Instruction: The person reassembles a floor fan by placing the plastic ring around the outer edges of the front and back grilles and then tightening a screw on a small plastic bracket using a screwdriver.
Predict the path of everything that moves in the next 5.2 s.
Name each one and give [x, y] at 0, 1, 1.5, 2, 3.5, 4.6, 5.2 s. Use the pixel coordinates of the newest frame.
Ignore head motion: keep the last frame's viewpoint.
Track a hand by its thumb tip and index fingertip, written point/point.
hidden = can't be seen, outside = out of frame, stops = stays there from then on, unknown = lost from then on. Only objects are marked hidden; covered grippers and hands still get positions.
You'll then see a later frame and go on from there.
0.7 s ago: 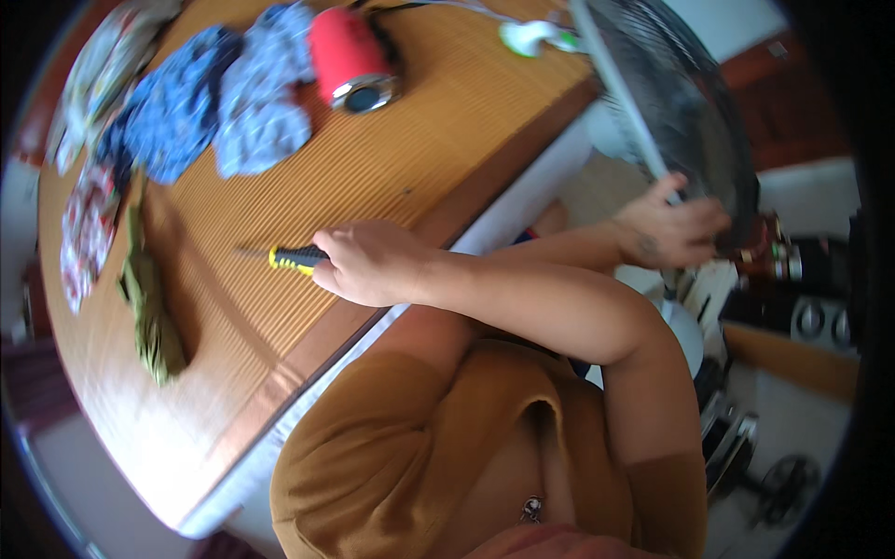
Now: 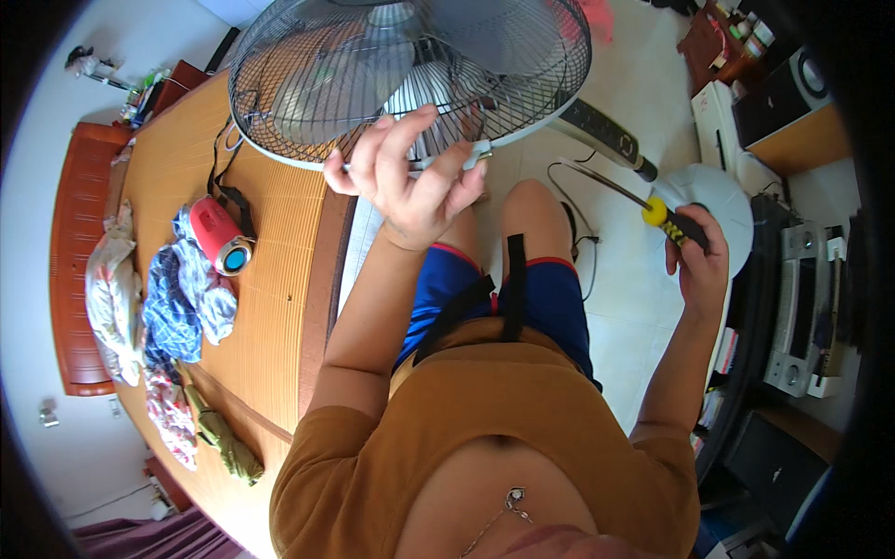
yellow and black screwdriver: [653, 211] [599, 169] [599, 169] [605, 152] [595, 130] [591, 132] [588, 140]
floor fan with wire grille: [413, 70] hidden hidden [435, 81] [444, 78] stops
right hand: [686, 242]/[681, 207] [640, 189]/[639, 149] [644, 188]/[641, 152] [645, 177]/[650, 131] [651, 146]/[639, 103] [647, 126]/[628, 98] [644, 128]/[629, 101]

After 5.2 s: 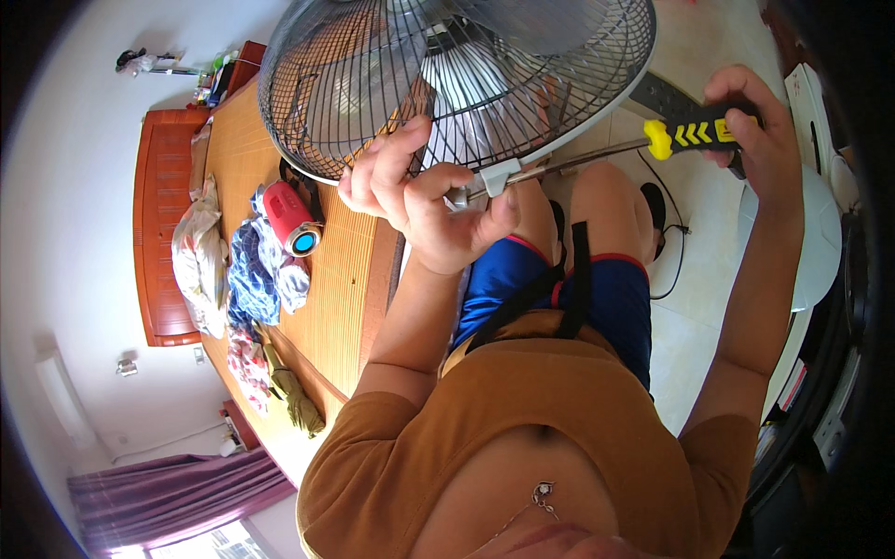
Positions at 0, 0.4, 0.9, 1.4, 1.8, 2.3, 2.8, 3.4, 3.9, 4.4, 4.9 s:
yellow and black screwdriver: [657, 138] [663, 150] [655, 161] [649, 160] [644, 164] [651, 155] [666, 171] [671, 159] [656, 154] [655, 152] [674, 145]
floor fan with wire grille: [456, 77] [455, 73] [450, 71] [448, 67] [445, 55] [441, 51] [432, 62] [433, 66] [429, 67] [425, 67] [420, 67]
left hand: [514, 182]/[455, 175] [520, 181]/[470, 178] [508, 179]/[455, 169] [501, 180]/[463, 171] [496, 185]/[463, 176] [503, 182]/[474, 169] [495, 186]/[481, 177] [497, 202]/[456, 166] [458, 204]/[423, 173] [438, 204]/[400, 182] [426, 219]/[398, 207]
right hand: [726, 130]/[708, 89] [744, 171]/[724, 109] [735, 191]/[719, 126] [730, 175]/[710, 126] [715, 192]/[710, 139] [699, 177]/[703, 125] [705, 196]/[706, 144] [712, 174]/[712, 142] [666, 176]/[677, 135] [665, 173]/[674, 134] [689, 166]/[688, 130]

